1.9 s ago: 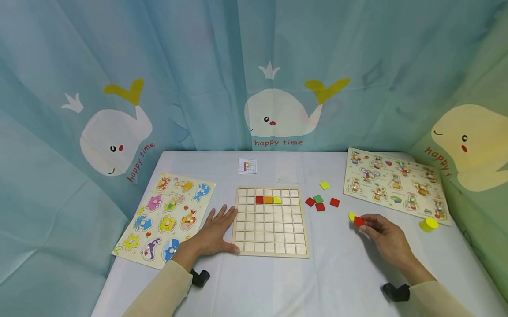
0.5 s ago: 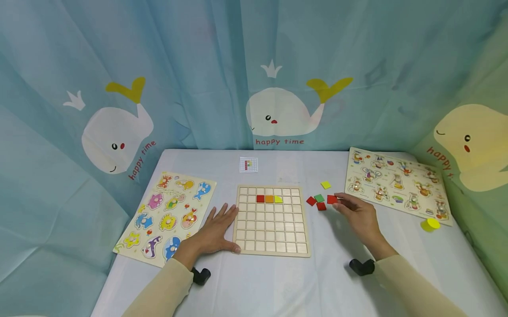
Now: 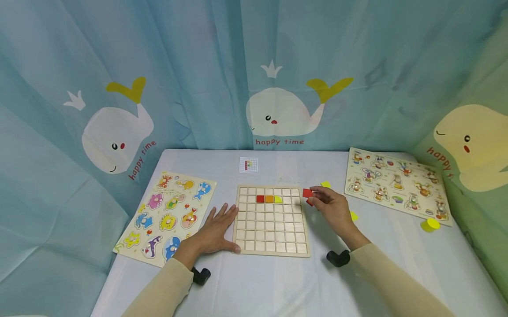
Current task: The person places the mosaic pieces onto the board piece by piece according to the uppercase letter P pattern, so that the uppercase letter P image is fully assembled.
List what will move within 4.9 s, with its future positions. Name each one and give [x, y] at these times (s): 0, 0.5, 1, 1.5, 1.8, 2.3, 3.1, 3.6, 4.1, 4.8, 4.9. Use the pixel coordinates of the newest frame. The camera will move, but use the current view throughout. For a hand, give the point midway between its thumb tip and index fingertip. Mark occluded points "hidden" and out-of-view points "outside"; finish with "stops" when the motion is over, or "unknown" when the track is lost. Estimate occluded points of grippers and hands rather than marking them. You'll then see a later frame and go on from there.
red square tile: [307, 193] [286, 194] [269, 198] [262, 203] [261, 206] stops
right hand: [319, 194] [298, 196] [281, 199] [273, 204] [272, 206] [271, 207] [272, 206] [276, 200] [308, 193] [349, 200] [349, 202]

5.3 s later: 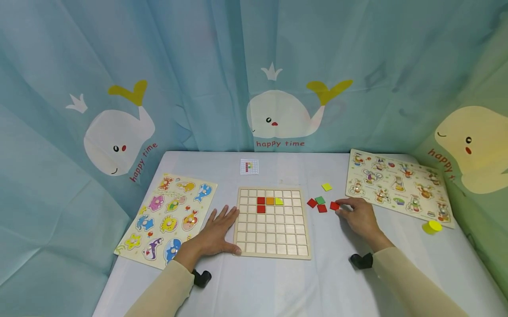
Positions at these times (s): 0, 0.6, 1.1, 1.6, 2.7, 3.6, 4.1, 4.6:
red square tile: [335, 206] [334, 206] [336, 201] [332, 199] [312, 196] [282, 205] [267, 212] [263, 215]
right hand: [348, 207] [348, 207] [349, 203] [346, 199] [325, 197] [294, 206] [280, 212] [275, 217]

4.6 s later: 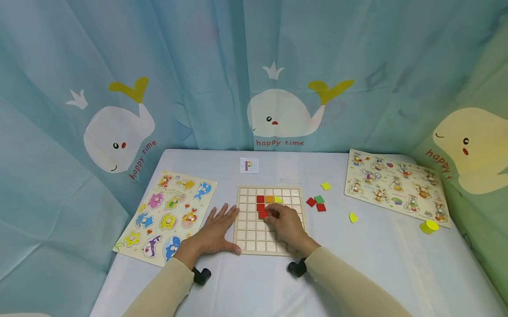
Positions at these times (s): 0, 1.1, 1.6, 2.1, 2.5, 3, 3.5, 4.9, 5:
right hand: [274, 215] [272, 217] [273, 216] [277, 210] [302, 202] [332, 205] [332, 210] [331, 206] [330, 205]

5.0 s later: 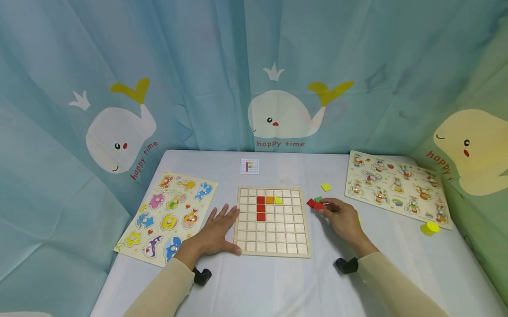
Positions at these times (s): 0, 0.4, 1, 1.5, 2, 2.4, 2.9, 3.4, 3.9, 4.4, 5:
red square tile: [318, 206] [314, 203] [303, 202] [292, 202] [279, 209] [270, 217] [263, 223] stops
right hand: [331, 206] [324, 205] [314, 202] [304, 204] [290, 210] [281, 217] [273, 226] [272, 227] [271, 227] [271, 227] [275, 222]

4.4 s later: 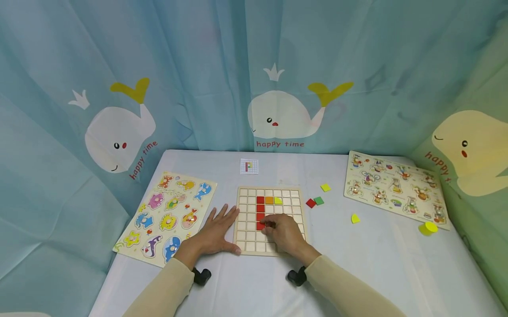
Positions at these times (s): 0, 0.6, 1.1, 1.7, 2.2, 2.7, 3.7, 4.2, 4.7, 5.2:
red square tile: [310, 203] [310, 203] [310, 203] [310, 203] [308, 206] [308, 207] [309, 202] [298, 203] [283, 213] [269, 225]
right hand: [271, 227] [275, 222] [310, 200] [324, 201] [323, 205] [320, 208] [321, 203] [311, 204] [295, 214] [281, 226]

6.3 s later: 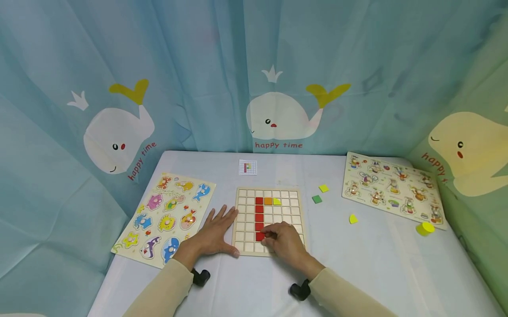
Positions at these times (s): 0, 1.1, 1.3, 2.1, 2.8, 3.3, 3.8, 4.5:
right hand: [271, 238] [271, 237] [271, 236] [286, 218] [327, 195] [330, 200] stops

